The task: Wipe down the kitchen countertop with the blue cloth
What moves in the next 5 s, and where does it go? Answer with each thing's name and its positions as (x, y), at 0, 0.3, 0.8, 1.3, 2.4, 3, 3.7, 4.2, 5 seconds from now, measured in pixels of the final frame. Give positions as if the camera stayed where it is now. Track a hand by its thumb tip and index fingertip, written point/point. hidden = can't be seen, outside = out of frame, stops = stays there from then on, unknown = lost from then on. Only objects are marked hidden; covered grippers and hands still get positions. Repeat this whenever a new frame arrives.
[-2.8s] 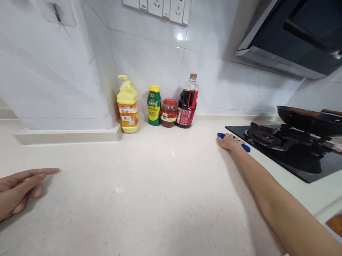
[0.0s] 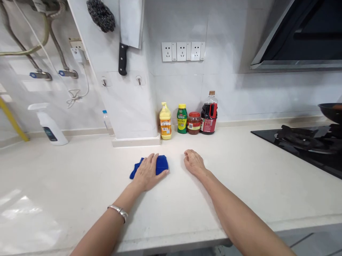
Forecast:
blue cloth: (150, 166) (150, 158) (139, 151) (120, 151) (68, 194) (93, 216) (165, 201) (166, 170) (155, 149)
left hand: (168, 171)/(160, 155) (165, 158)/(161, 150) (152, 152)/(150, 146) (129, 149)/(128, 146) (89, 195)/(86, 180) (100, 225)/(109, 202) (171, 216)/(177, 195) (175, 175)/(175, 166) (164, 149)/(163, 144)
right hand: (187, 157)/(184, 155) (185, 158)/(183, 156) (186, 159)/(183, 157) (187, 159)/(184, 157) (183, 161)/(182, 160) (184, 165)/(180, 164) (183, 167)/(180, 162) (186, 162)/(182, 161) (186, 162)/(184, 159)

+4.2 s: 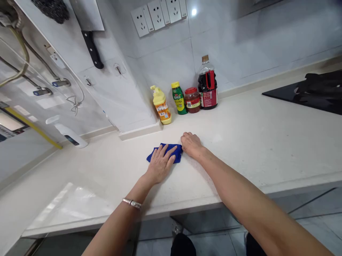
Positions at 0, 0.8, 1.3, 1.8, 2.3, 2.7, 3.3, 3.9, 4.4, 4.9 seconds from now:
blue cloth: (165, 153) (156, 135) (152, 136) (140, 139) (131, 141) (128, 144) (141, 158) (140, 159) (154, 174) (166, 182)
left hand: (173, 156)/(175, 147) (164, 134)/(163, 129) (158, 135)/(159, 131) (144, 137)/(147, 134) (132, 139)/(130, 138) (136, 144)/(132, 140) (139, 161)/(143, 156) (157, 162)/(156, 151) (174, 181)/(174, 163) (188, 193)/(190, 172)

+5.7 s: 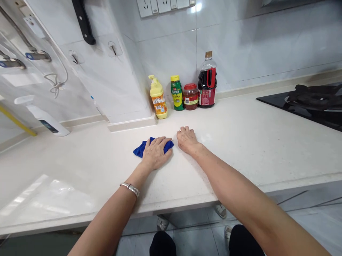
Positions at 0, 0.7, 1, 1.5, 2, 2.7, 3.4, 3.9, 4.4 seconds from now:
blue cloth: (154, 147) (152, 135) (150, 133) (149, 132) (150, 139) (158, 149) (159, 141) (158, 147) (159, 154)
left hand: (170, 149)/(171, 140) (167, 135)/(166, 129) (166, 132)/(165, 127) (165, 130)/(163, 124) (167, 139)/(165, 131) (177, 153)/(176, 142) (176, 144)/(175, 135) (176, 150)/(176, 140) (177, 159)/(177, 145)

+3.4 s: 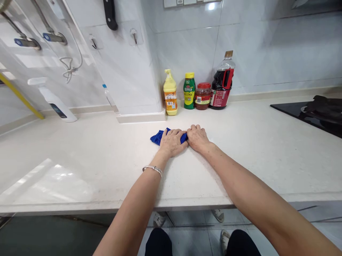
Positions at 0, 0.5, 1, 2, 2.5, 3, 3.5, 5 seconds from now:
blue cloth: (169, 137) (168, 143) (169, 150) (174, 159) (174, 173) (172, 162) (166, 148) (127, 136)
left hand: (187, 141)/(186, 133) (187, 148)/(187, 137) (188, 157)/(188, 143) (195, 171)/(195, 155) (196, 188)/(199, 167) (191, 175)/(195, 161) (182, 156)/(186, 146) (146, 131)/(142, 127)

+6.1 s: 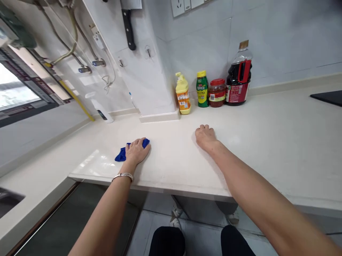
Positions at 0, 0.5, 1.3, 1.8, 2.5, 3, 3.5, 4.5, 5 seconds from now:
blue cloth: (133, 149) (145, 163) (161, 171) (104, 168) (89, 164) (115, 144) (137, 141) (155, 161) (134, 168)
left hand: (149, 144)/(146, 139) (165, 162)/(162, 151) (178, 184)/(181, 167) (122, 165)/(124, 156) (109, 153)/(107, 149) (131, 137)/(129, 135) (151, 139)/(152, 133) (173, 169)/(173, 154) (150, 177)/(154, 162)

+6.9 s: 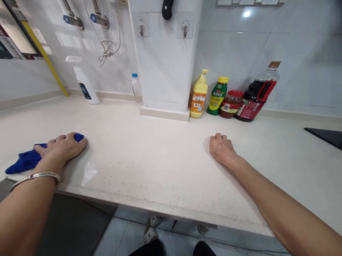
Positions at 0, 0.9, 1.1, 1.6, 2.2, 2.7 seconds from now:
blue cloth: (44, 153) (129, 147) (135, 152) (149, 165) (172, 181) (168, 179)
left hand: (88, 136)/(75, 136) (153, 147)/(150, 137) (157, 153)/(156, 142) (175, 175)/(173, 157) (204, 201)/(200, 174) (191, 200)/(194, 177)

